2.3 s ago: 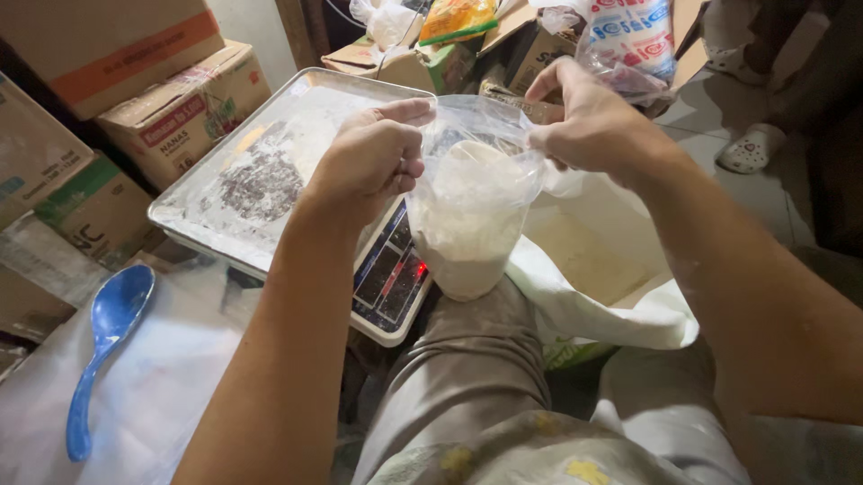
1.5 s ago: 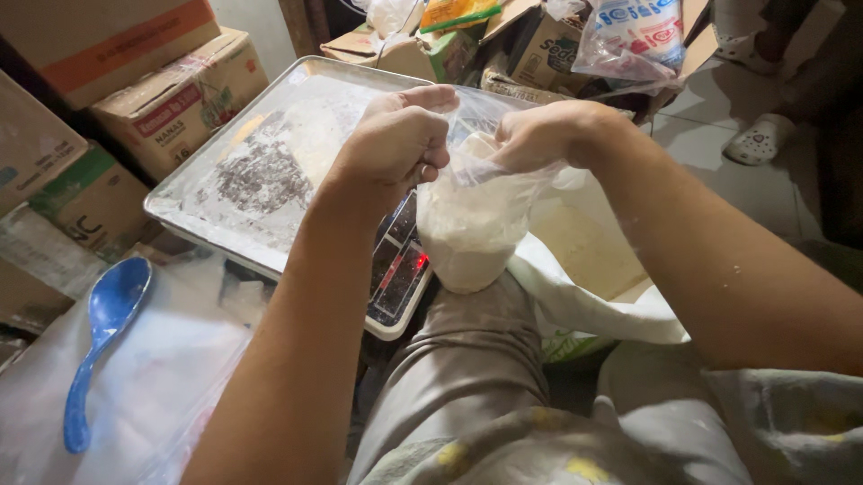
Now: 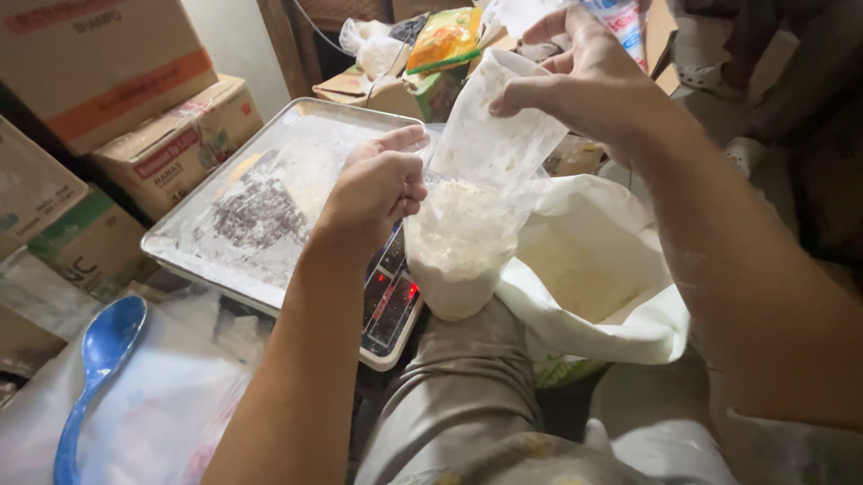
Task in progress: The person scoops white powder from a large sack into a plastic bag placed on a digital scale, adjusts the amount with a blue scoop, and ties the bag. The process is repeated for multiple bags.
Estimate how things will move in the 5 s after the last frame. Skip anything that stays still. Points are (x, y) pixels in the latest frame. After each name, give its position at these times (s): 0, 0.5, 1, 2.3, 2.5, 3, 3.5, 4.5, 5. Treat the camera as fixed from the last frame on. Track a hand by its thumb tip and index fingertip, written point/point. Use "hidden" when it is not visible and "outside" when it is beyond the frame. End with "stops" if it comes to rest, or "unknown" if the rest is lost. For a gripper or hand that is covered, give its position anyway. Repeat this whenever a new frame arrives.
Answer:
clear plastic bag of white powder: (461, 240) (463, 239) (467, 233) (470, 190) (461, 188) stops
translucent plastic scoop: (499, 128) (525, 115) (602, 125) (568, 263) (555, 267) hidden hidden hidden (570, 309)
left hand: (417, 174)/(426, 132) (416, 180)/(426, 140) (411, 185)/(418, 140) (389, 173)/(406, 137) (379, 171)/(396, 141) (372, 168)/(390, 142) (368, 172)/(385, 146) (374, 177)/(387, 148) (382, 197)/(391, 157)
right hand: (501, 117)/(534, 36) (553, 86)/(580, 20) (678, 88)/(632, 74) (566, 266)/(586, 221) (558, 274)/(578, 226) (557, 270)/(552, 242) (544, 291)/(547, 248) (524, 317)/(521, 308) (554, 296)/(558, 287)

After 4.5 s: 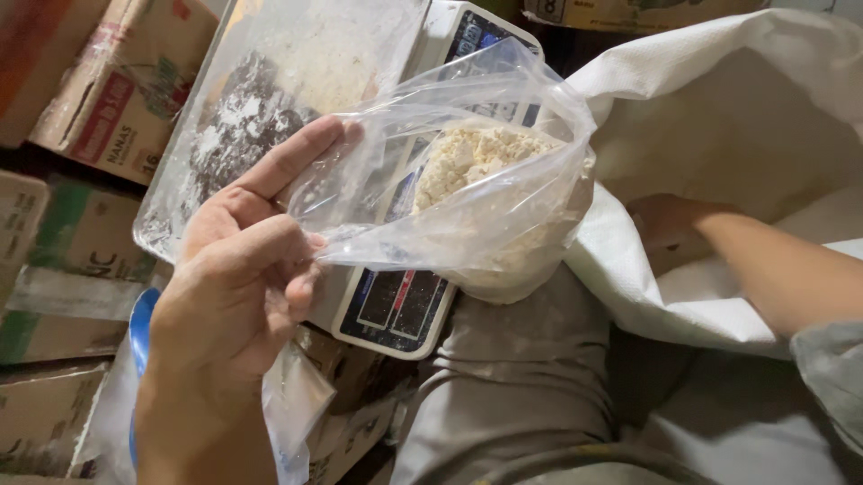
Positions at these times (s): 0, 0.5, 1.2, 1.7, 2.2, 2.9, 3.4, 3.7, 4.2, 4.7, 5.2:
clear plastic bag of white powder: (479, 182) (474, 214) (477, 255) (465, 279) (478, 254) (477, 278) (468, 286) (464, 286) (468, 295) (462, 278) (465, 271)
translucent plastic scoop: hidden (702, 225) (731, 182) (754, 122) (719, 9) (486, 141) (417, 164) (383, 169) (345, 163) (362, 128) (636, 49)
left hand: (298, 241)/(330, 135) (322, 276)/(334, 162) (355, 248)/(332, 172) (387, 288)/(341, 126) (381, 202)/(367, 75) (375, 215)/(377, 92) (358, 235)/(360, 102) (353, 229)/(350, 94) (350, 238)/(362, 104) (331, 233)/(334, 97) (347, 250)/(349, 123)
right hand: (624, 245)/(622, 222) (675, 214)/(685, 190) (806, 180)/(784, 150) outside outside (428, 167)/outside (404, 198)/outside (382, 213)/outside (366, 214)/outside unknown

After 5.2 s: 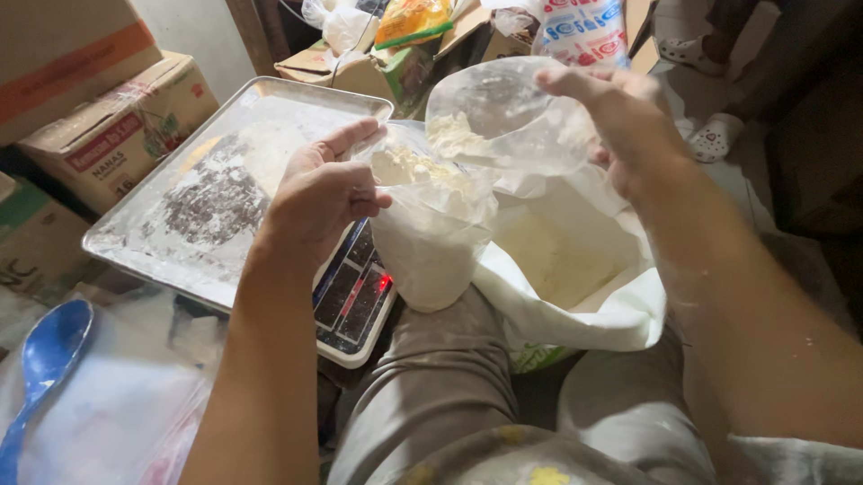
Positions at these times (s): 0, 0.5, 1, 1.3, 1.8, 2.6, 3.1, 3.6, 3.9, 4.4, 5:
clear plastic bag of white powder: (429, 220) (431, 219) (434, 220) (434, 225) (426, 212) (393, 125) (221, 111) (183, 130) (180, 137) (206, 141) (235, 142)
translucent plastic scoop: (512, 117) (535, 157) hidden hidden hidden hidden hidden hidden hidden hidden hidden
left hand: (369, 182)/(376, 128) (369, 184)/(379, 132) (370, 190)/(376, 133) (377, 196)/(383, 147) (369, 172)/(381, 209) (280, 24)/(294, 89) outside/(103, 61) (36, 44)/(82, 99) (34, 51)/(91, 106) (79, 145)/(164, 118) (130, 147)/(191, 124)
right hand: (547, 78)/(566, 85) (593, 134)/(567, 163) (563, 195)/(575, 205) (483, 151)/(492, 191) (490, 133)/(484, 156) outside outside outside outside/(224, 24) (292, 73)/(281, 91) (295, 107)/(267, 117)

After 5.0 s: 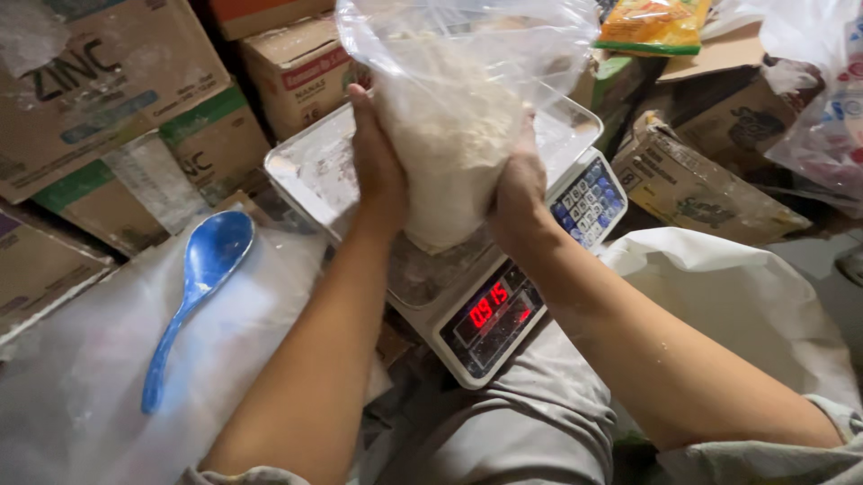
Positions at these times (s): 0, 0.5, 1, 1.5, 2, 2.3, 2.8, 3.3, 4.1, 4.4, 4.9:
blue plastic spoon: (200, 286) (200, 286) (200, 286) (200, 286) (200, 286) (203, 297) (205, 281) (337, 230) (738, 297) (740, 336) (700, 354)
left hand: (357, 96)/(408, 85) (382, 114)/(410, 102) (355, 103)/(394, 100) (313, 99)/(340, 103) (240, 250)/(177, 241) (223, 323)/(183, 293) (202, 326)/(186, 293) (354, 306)/(343, 281) (720, 351)/(713, 323) (718, 380)/(719, 341) (648, 403)/(691, 349)
right hand: (528, 108)/(483, 103) (526, 118)/(485, 119) (534, 133)/(517, 126) (610, 179)/(575, 170) (638, 214)/(597, 205) (541, 235)/(517, 230) (379, 332)/(375, 314) (405, 397)/(395, 324) (721, 361)/(704, 338) (732, 359)/(716, 355) (714, 358)/(700, 352)

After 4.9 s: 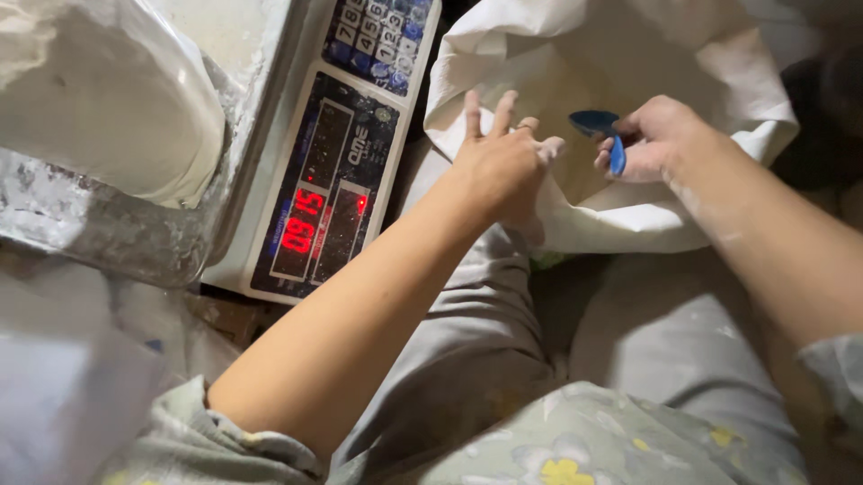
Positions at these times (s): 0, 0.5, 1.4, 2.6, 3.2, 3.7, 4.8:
clear plastic bag of white powder: (101, 94) (101, 94) (101, 94) (101, 94) (101, 94) (101, 94) (7, 86)
blue plastic spoon: (604, 132) (624, 120) hidden (574, 125) outside outside hidden
left hand: (528, 235)/(554, 150) (545, 247)/(547, 240) (624, 231)/(566, 222) (526, 79)/(519, 74) outside outside outside
right hand: (619, 127)/(605, 129) (647, 129)/(655, 131) (616, 177)/(629, 166) (610, 112)/(611, 112) outside outside outside

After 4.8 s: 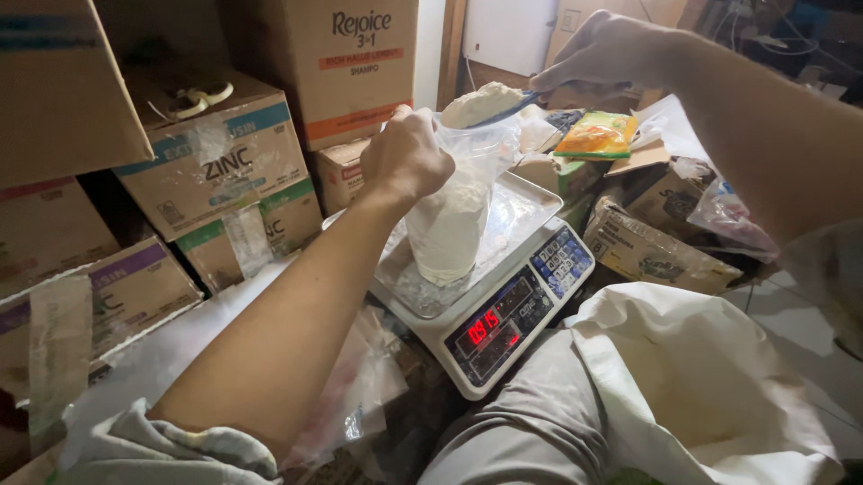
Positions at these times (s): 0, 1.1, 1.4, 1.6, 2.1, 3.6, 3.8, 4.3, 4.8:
blue plastic spoon: (502, 105) (483, 132) (487, 129) (492, 119) (500, 105) (646, 249) (685, 293) (690, 374) (613, 376)
left hand: (433, 144)/(432, 133) (455, 143)/(450, 145) (454, 138)/(444, 142) (450, 126)/(440, 129) (454, 122)/(442, 128) (627, 222)/(618, 227) (655, 261)/(643, 265) (646, 305)/(638, 305) (632, 314)/(623, 312)
right hand: (540, 88)/(560, 94) (499, 141)/(505, 137) (508, 134)/(517, 128) (512, 125)/(522, 118) (527, 116)/(536, 101) (673, 264)/(663, 275) (712, 309)/(704, 321) (726, 392)/(727, 398) (637, 398)/(636, 395)

